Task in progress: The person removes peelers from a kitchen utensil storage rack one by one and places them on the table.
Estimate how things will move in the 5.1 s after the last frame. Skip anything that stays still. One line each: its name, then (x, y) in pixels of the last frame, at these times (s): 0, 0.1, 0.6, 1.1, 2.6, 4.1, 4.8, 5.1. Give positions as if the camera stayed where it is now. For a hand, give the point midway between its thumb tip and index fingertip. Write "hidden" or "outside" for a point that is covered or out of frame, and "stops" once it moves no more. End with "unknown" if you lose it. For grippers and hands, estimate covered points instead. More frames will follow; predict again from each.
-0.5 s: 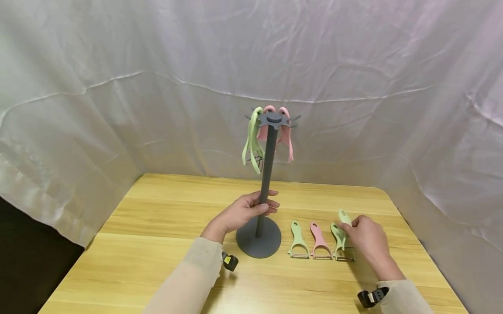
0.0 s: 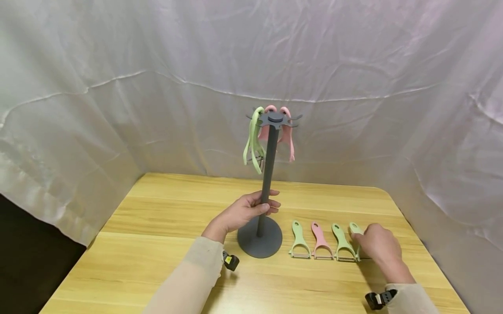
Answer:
light green peeler: (358, 239) (360, 240) (361, 241) (362, 242) (362, 242) (365, 247) stops
left hand: (276, 201) (276, 201) (275, 201) (276, 201) (276, 201) (267, 212) (260, 217) (254, 217)
right hand: (359, 238) (361, 239) (363, 241) (363, 241) (365, 237) (294, 205) (266, 202) (262, 202)

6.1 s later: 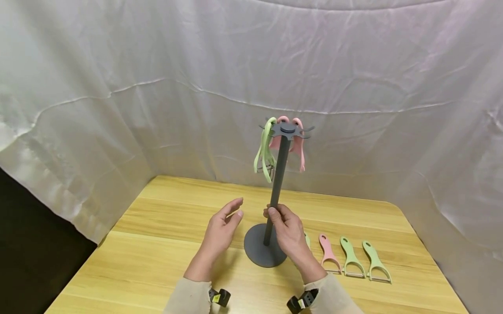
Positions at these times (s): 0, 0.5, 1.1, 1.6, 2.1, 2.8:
left hand: (244, 205) (246, 206) (246, 208) (245, 207) (240, 190) (250, 161)

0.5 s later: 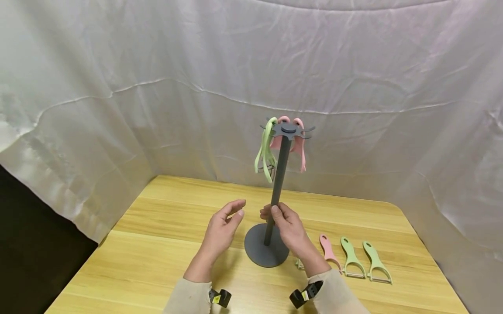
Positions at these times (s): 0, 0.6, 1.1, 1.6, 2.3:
left hand: (246, 206) (246, 208) (245, 207) (241, 190) (251, 161)

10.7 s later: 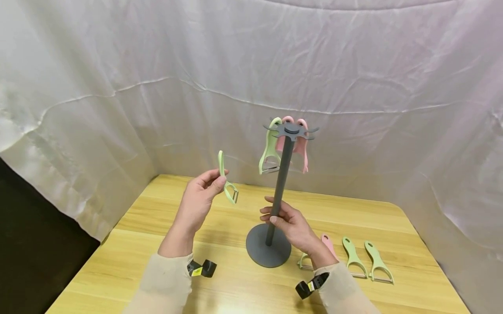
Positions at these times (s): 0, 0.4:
light green peeler: (225, 180) (222, 192)
left hand: (228, 174) (226, 186)

